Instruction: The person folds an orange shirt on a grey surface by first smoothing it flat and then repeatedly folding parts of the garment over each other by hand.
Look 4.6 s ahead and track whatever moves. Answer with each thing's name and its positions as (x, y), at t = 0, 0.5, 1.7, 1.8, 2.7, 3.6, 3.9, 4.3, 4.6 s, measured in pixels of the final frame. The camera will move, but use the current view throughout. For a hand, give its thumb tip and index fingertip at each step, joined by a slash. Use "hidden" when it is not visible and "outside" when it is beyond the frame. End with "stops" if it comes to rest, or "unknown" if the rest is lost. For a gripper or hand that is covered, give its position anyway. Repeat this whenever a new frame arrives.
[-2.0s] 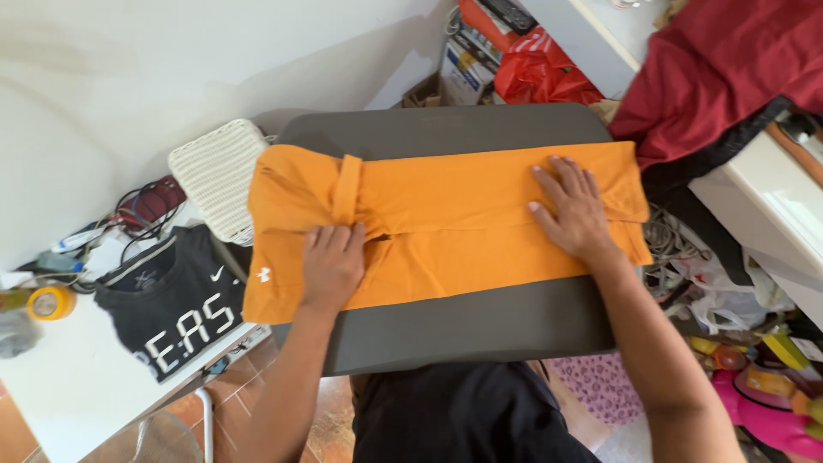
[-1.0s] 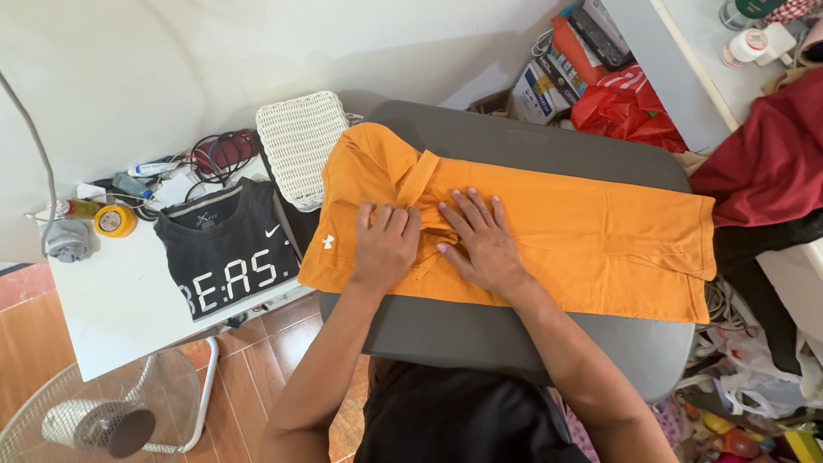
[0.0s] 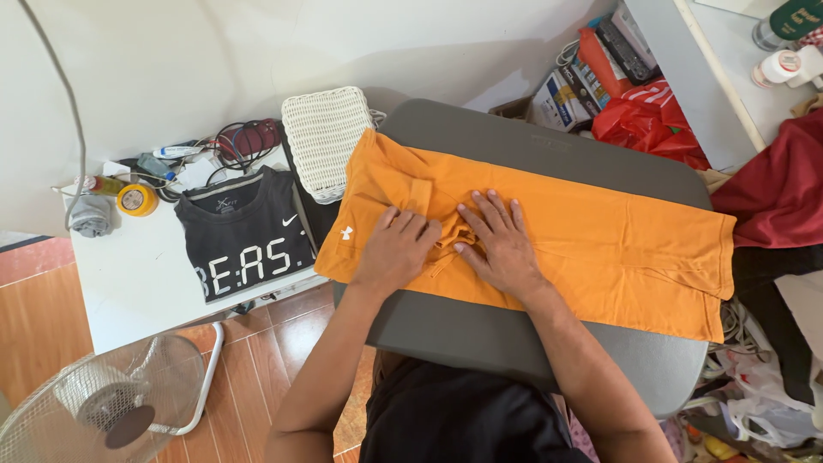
left hand: (425, 241)/(431, 226) (423, 251)/(447, 218) (376, 226)/(371, 216) (350, 188)/(351, 176) (349, 141)/(355, 136) (357, 140)/(358, 141) (345, 154)/(356, 142) (344, 150)/(347, 143) (379, 226)/(383, 210)
right hand: (457, 247)/(462, 207) (464, 245)/(456, 235) (415, 265)/(402, 241) (419, 266)/(403, 244) (422, 259)/(405, 256) (424, 268)/(403, 259) (423, 267)/(407, 260) (418, 273)/(402, 264) (415, 278)/(398, 266)

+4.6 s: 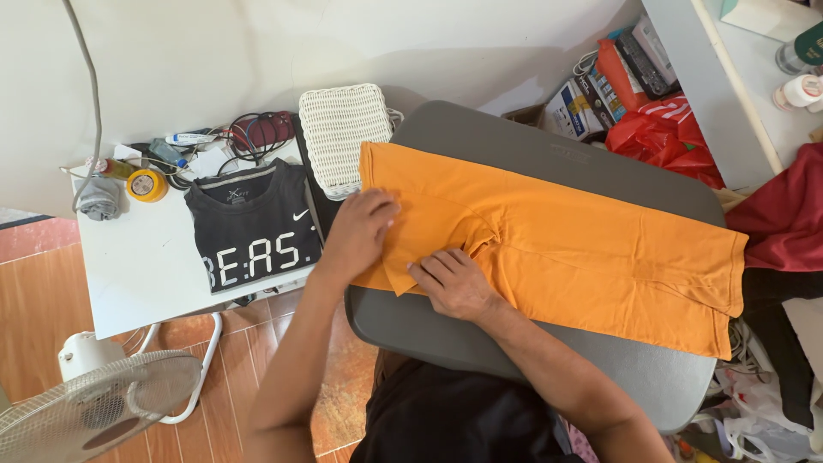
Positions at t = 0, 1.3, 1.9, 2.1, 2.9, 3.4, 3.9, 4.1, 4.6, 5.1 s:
left hand: (395, 222)/(401, 207) (460, 238)/(463, 218) (454, 241)/(487, 227) (453, 241)/(485, 227) (407, 293)/(426, 236) (389, 197)/(389, 193) (392, 191)/(377, 170) (413, 225)/(403, 204) (351, 237)/(313, 217) (340, 234)/(333, 213)
right hand: (429, 276)/(413, 263) (499, 261)/(491, 245) (524, 248)/(514, 235) (506, 251)/(497, 223) (485, 245)/(480, 237) (483, 208)/(487, 211) (476, 204)/(480, 184) (459, 234)/(461, 218) (437, 251)/(437, 230) (436, 246)/(431, 225)

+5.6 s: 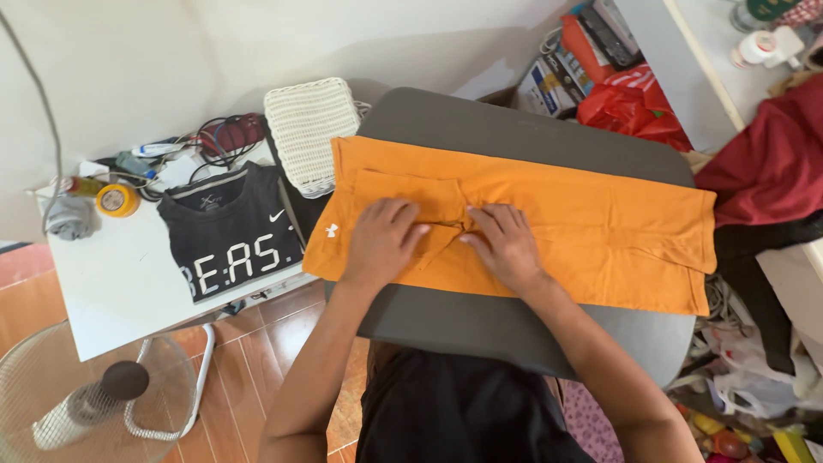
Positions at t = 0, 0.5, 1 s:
left hand: (424, 228)/(415, 211) (460, 235)/(475, 221) (494, 226)/(490, 220)
right hand: (464, 237)/(471, 210) (506, 231)/(506, 212) (520, 235)/(516, 223)

